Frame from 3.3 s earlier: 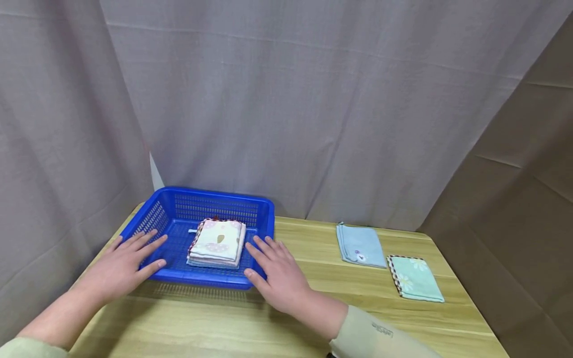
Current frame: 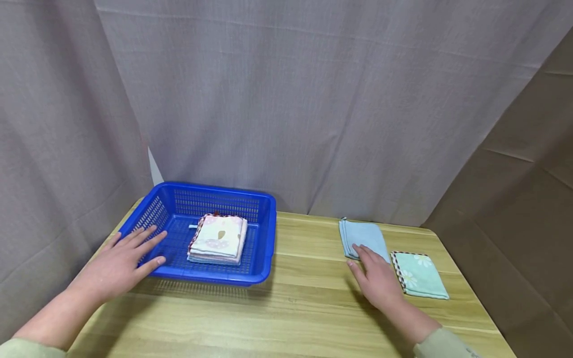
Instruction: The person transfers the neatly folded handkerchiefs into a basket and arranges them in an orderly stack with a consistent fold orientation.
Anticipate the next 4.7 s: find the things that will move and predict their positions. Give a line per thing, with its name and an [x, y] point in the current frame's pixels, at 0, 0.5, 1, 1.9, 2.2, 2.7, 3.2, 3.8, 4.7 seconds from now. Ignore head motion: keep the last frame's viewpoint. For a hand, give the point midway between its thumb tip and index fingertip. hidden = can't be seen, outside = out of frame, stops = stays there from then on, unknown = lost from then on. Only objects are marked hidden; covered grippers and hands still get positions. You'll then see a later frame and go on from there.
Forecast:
right hand: [360, 252] [366, 246] [374, 241] [377, 232] [379, 233] [383, 233] [386, 236] [385, 242] [385, 235]

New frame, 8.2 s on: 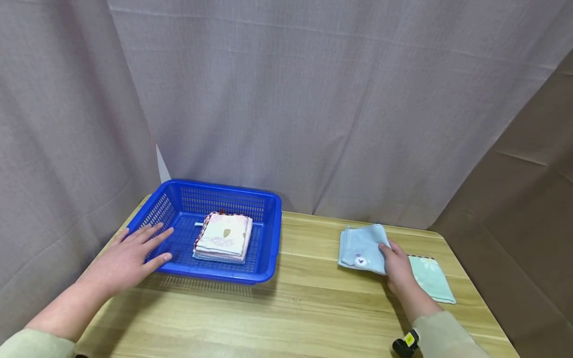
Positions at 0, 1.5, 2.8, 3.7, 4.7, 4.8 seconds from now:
light blue folded handkerchief with a bear motif: [364, 249] [347, 242] [324, 232] [301, 225] [269, 219] [265, 219]
right hand: [391, 239] [374, 233] [352, 221] [329, 215] [298, 207] [295, 206]

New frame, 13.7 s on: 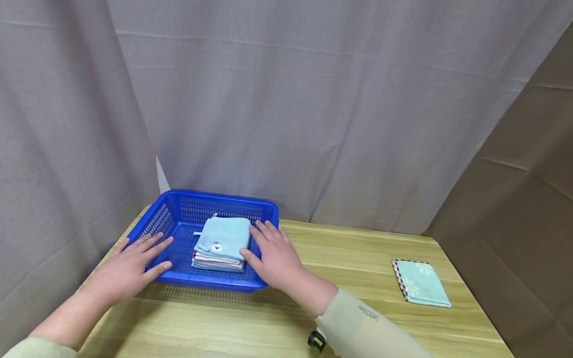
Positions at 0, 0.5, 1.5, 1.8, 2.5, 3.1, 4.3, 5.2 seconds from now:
right hand: [256, 237] [268, 240] [296, 251] [303, 256] [326, 265] [349, 273] [401, 280] [424, 270]

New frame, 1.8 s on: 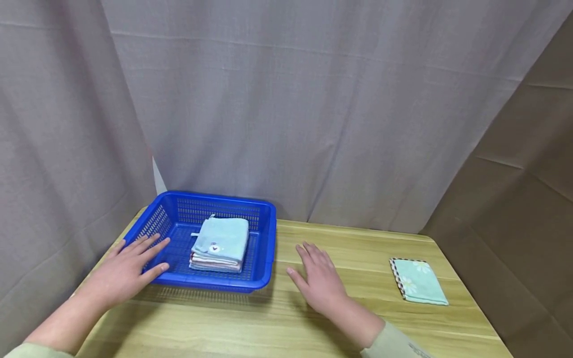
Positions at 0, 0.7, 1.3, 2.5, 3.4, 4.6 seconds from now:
right hand: [301, 256] [324, 264] [347, 272] [398, 279] [422, 268] [425, 273]

